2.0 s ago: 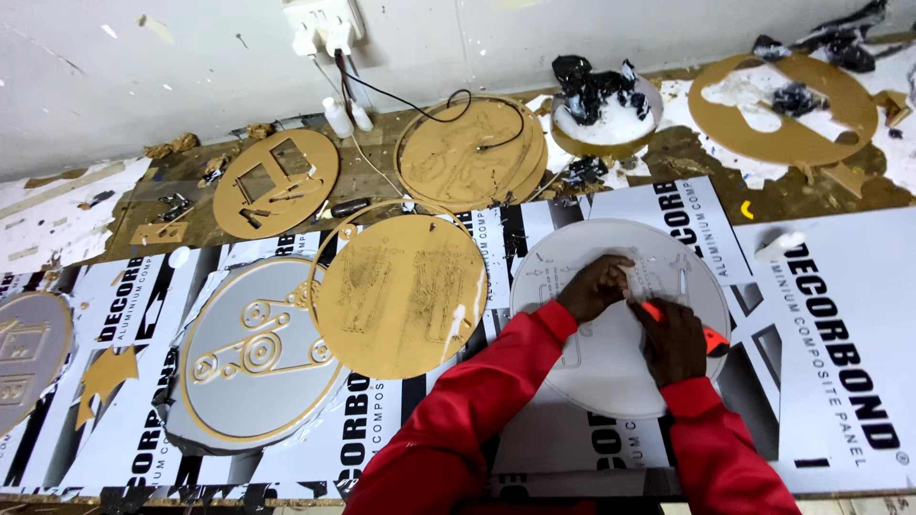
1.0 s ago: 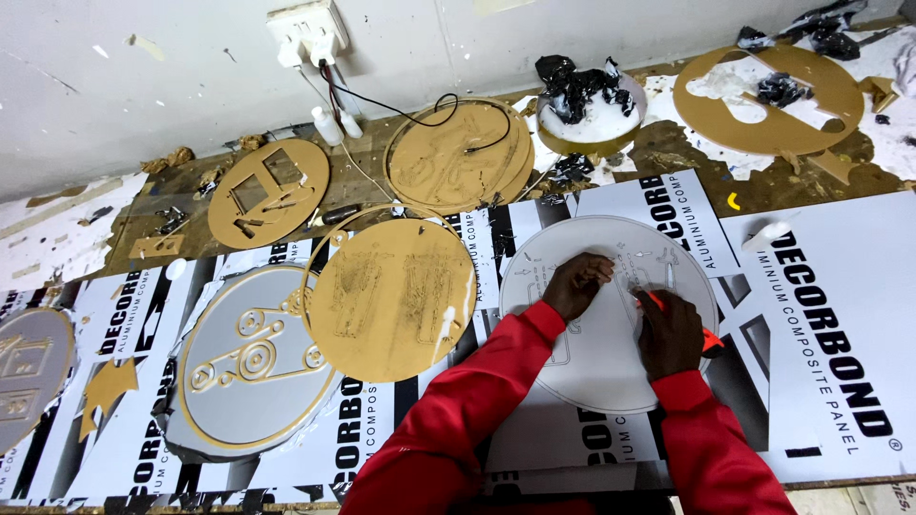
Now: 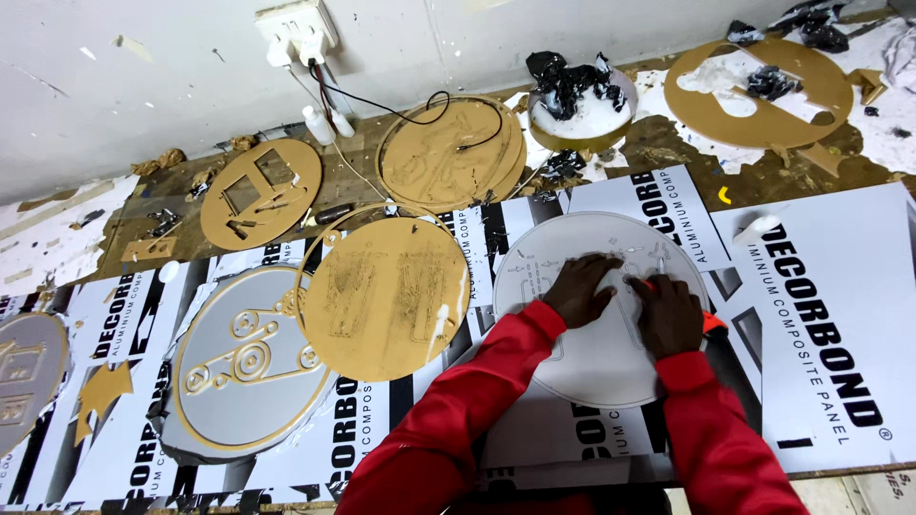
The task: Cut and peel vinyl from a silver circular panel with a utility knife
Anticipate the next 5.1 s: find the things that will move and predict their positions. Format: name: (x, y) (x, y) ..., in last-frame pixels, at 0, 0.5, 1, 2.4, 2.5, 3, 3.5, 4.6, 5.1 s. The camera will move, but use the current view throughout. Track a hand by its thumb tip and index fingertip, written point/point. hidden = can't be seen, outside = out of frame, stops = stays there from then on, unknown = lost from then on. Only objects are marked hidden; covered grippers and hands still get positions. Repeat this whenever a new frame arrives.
left hand: (615, 286)/(621, 261) (614, 285)/(621, 262) (616, 286)/(624, 268) (532, 243)/(549, 206) (557, 262)/(574, 228) (611, 269)/(623, 248) (611, 276)/(624, 251) (604, 258)/(611, 245) (608, 268)/(622, 245)
right hand: (645, 310)/(632, 280) (645, 308)/(630, 280) (641, 308)/(628, 280) (633, 297)/(622, 274) (634, 296)/(621, 273) (640, 300)/(627, 273) (640, 293)/(630, 274) stops

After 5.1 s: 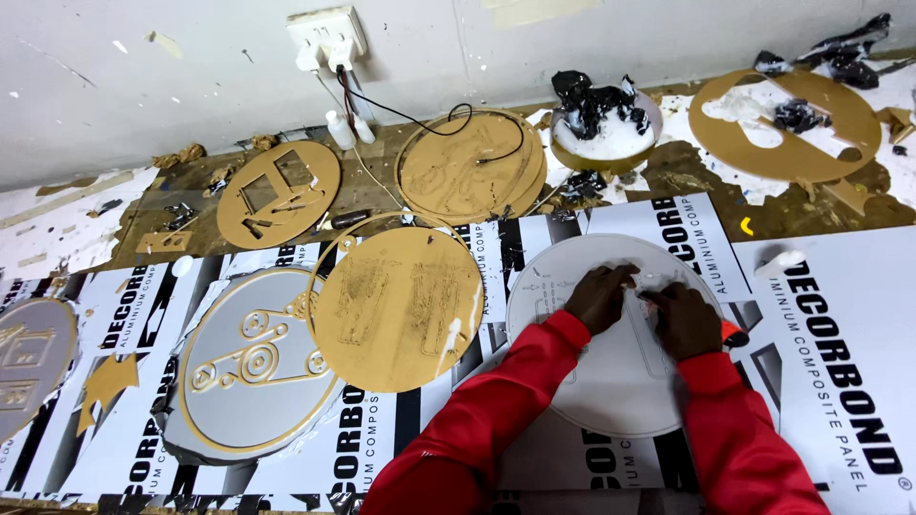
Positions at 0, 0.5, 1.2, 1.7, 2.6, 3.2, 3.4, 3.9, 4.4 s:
orange utility knife: (696, 316) (697, 315) (681, 317) (681, 317) (688, 314) (686, 310) (689, 311) (682, 308) (666, 309)
left hand: (622, 290)/(638, 268) (624, 298)/(643, 274) (626, 287)/(640, 267) (607, 271)/(609, 261) (614, 285)/(625, 267) (615, 288)/(628, 266) (617, 295)/(633, 270) (622, 293)/(635, 267) (606, 279)/(612, 253)
right hand: (659, 315)/(644, 293) (657, 320)/(645, 296) (651, 320)/(634, 292) (652, 320)/(635, 289) (651, 316)/(638, 286) (650, 308)/(636, 282) (650, 310)/(637, 286) (644, 314)/(638, 281) (638, 313)/(621, 284)

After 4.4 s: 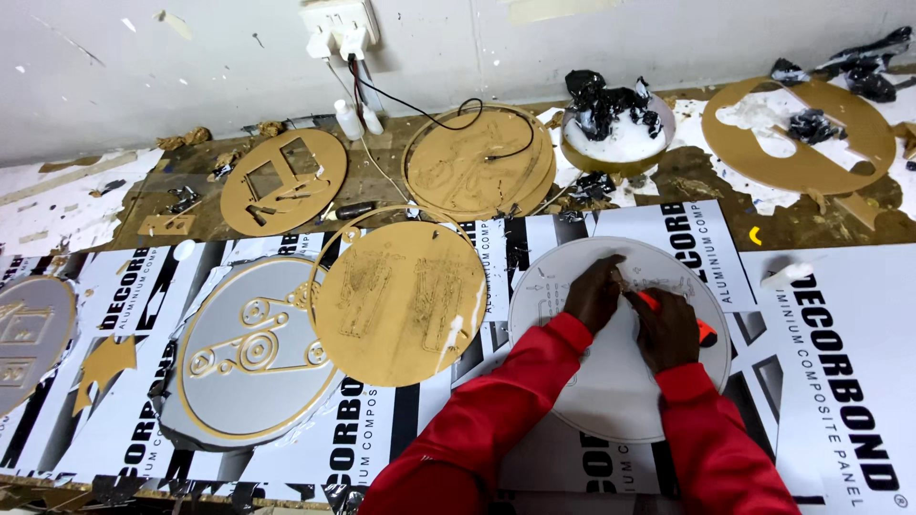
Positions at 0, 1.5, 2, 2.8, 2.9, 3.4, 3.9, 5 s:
orange utility knife: (673, 316) (697, 322) stops
left hand: (614, 283)/(622, 257) (620, 273)/(627, 273) (633, 291)/(648, 271) (635, 291)/(652, 274) (635, 290)/(651, 272) (635, 289)/(651, 271) stops
right hand: (644, 319)/(629, 289) (662, 310)/(657, 284) (665, 310)/(659, 284) (662, 314)/(658, 284) (663, 311)/(658, 282) (660, 315)/(660, 281) (654, 319)/(649, 290) (658, 317)/(655, 284)

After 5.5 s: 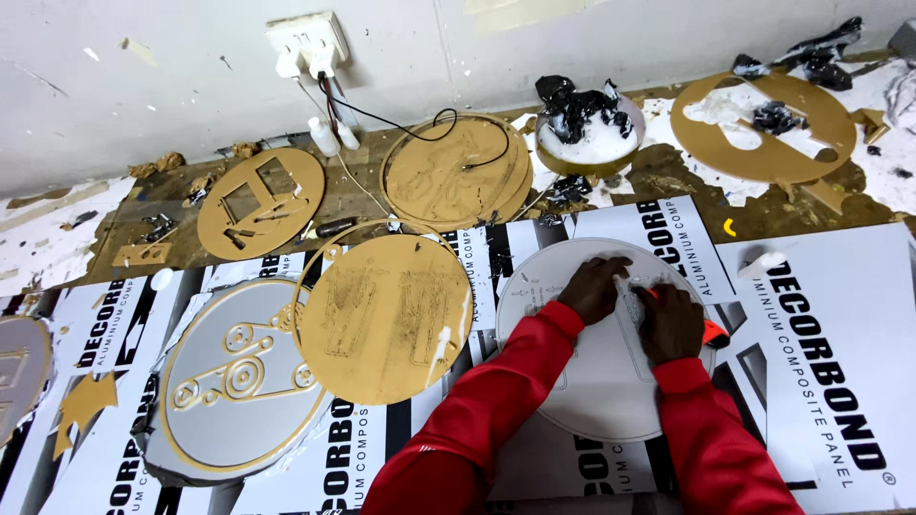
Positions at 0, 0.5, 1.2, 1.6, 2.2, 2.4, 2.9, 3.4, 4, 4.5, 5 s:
orange utility knife: (684, 316) (685, 312) (681, 310) (667, 312) (663, 312) (661, 308) (678, 318) stops
left hand: (614, 286)/(632, 260) (613, 286)/(633, 263) (617, 289)/(637, 261) (613, 283)/(626, 257) (618, 274)/(619, 256) (601, 259)/(602, 248) (621, 274)/(626, 262) (617, 283)/(636, 268) (618, 286)/(638, 274) stops
right hand: (645, 320)/(637, 287) (648, 314)/(634, 285) (645, 309)/(637, 283) (637, 310)/(631, 282) (629, 305)/(633, 280) (634, 307)/(635, 277) (656, 310)/(654, 286) (658, 318)/(650, 297) (652, 316)/(649, 298) (653, 315)/(651, 300) (654, 328)/(648, 293)

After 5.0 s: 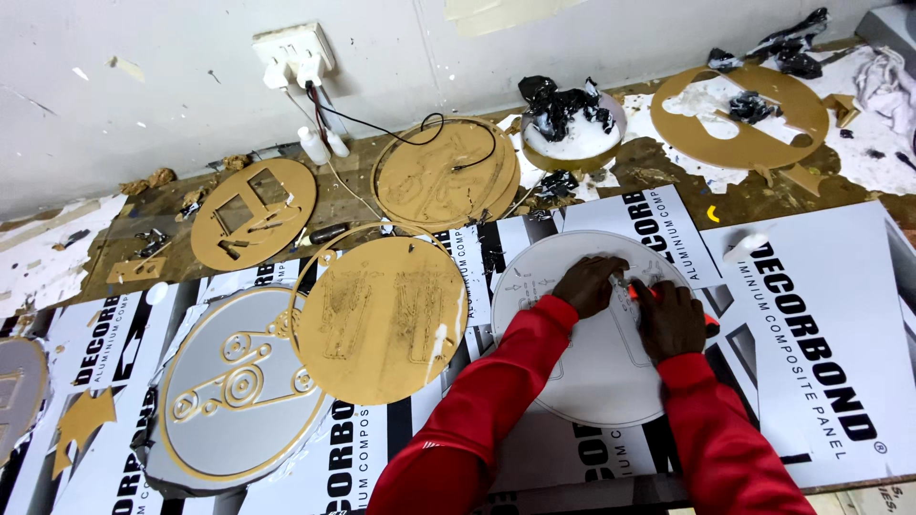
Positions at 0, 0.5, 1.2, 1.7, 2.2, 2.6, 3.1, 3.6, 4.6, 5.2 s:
left hand: (610, 280)/(629, 264) (611, 271)/(620, 261) (610, 280)/(626, 262) (608, 279)/(624, 258) (606, 280)/(626, 255) (605, 281)/(623, 254) (607, 278)/(618, 267) (601, 275)/(616, 251) (602, 275)/(617, 249) (606, 275)/(620, 257)

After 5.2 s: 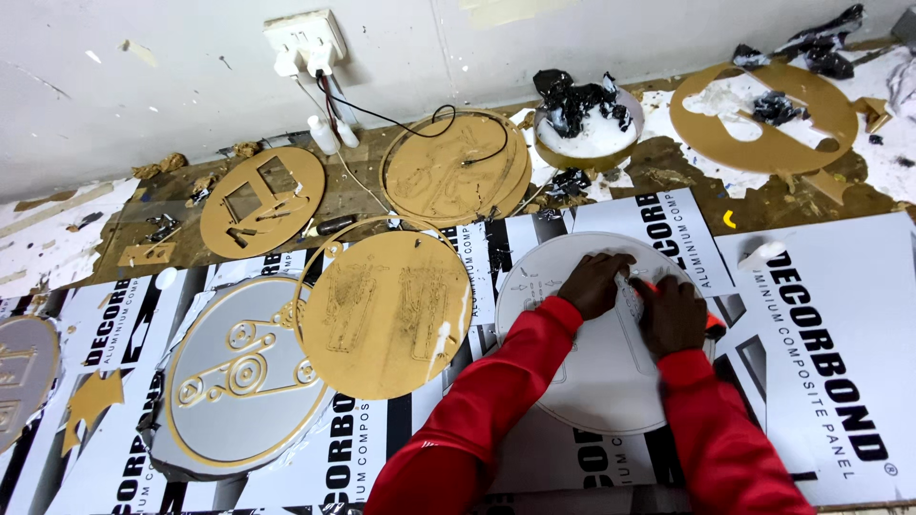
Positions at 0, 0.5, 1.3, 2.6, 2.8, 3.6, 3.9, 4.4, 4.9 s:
orange utility knife: (681, 308) (685, 313) (688, 322) (685, 321) (683, 319) (685, 335) stops
left hand: (616, 281)/(631, 263) (614, 282)/(631, 260) (618, 286)/(635, 276) (620, 290)/(637, 281) (621, 285)/(641, 276) (624, 290)/(635, 284) (617, 301)/(636, 285) stops
right hand: (645, 308)/(636, 277) (651, 319)/(640, 288) (654, 321)/(642, 297) (651, 324)/(639, 295) (651, 324)/(637, 289) (654, 335)/(642, 310) stops

